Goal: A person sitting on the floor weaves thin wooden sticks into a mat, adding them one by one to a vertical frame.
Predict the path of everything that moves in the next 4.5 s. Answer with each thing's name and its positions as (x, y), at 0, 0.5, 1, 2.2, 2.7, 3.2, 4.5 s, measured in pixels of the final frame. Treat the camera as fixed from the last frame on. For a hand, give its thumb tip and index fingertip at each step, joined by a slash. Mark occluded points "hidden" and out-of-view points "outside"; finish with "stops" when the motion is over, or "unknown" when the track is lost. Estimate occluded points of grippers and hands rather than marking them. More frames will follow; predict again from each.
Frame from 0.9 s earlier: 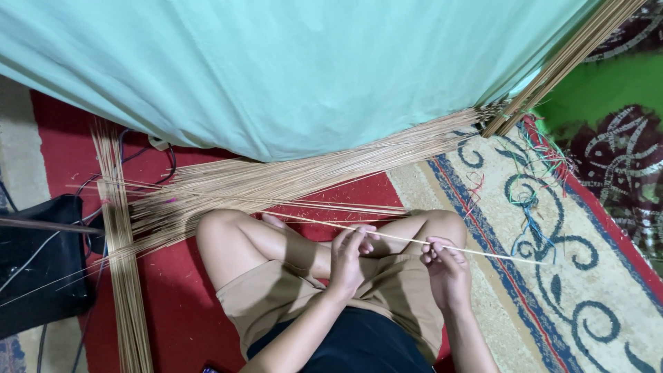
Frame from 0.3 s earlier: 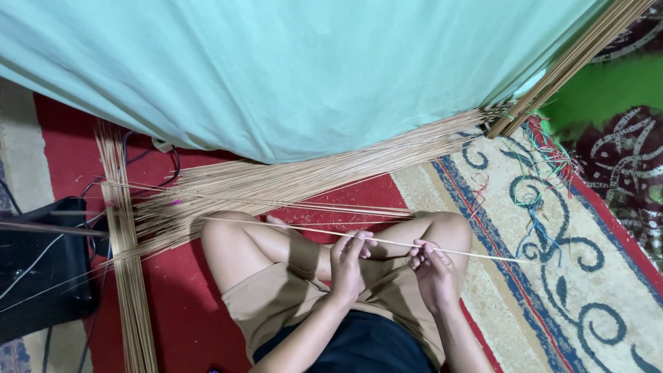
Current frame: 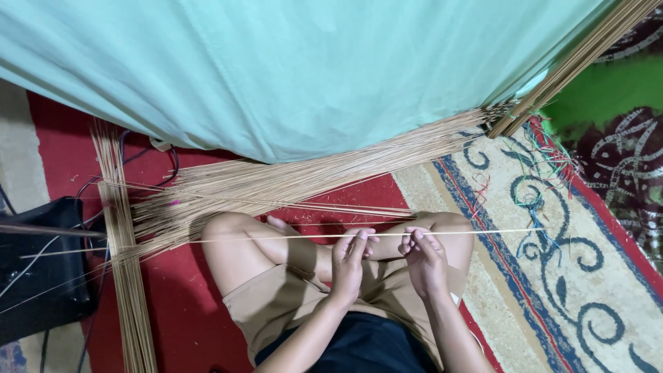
thin wooden stick: (311, 236) (311, 225) (320, 219) (303, 210) (312, 213) (316, 212) (321, 218)
left hand: (366, 232)/(376, 231) (353, 220)/(360, 219) (341, 217)/(349, 214) (347, 215)/(354, 212) (344, 216)/(350, 212) (344, 216)/(352, 212) (318, 215)/(325, 215)
right hand: (420, 233)/(409, 227) (418, 221)/(408, 217) (438, 224)/(426, 222) (417, 226)/(403, 221) (432, 227)/(419, 219) (444, 229)/(431, 222) (446, 233)/(438, 231)

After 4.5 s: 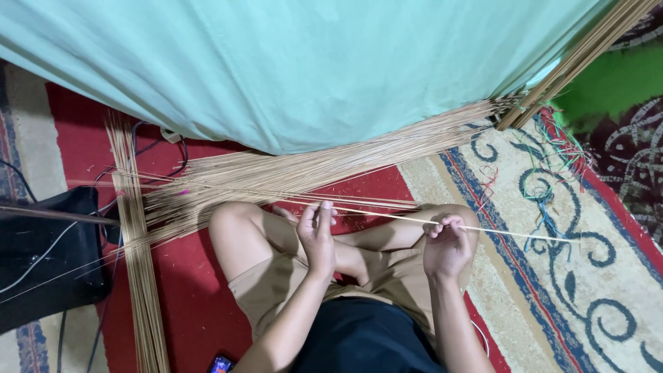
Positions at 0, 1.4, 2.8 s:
thin wooden stick: (329, 207) (308, 180) (286, 198)
left hand: (327, 204)/(334, 205) (380, 206)/(392, 210) (367, 204)/(376, 202)
right hand: (455, 224)/(447, 222) (429, 231)/(413, 224) (460, 220)/(447, 213)

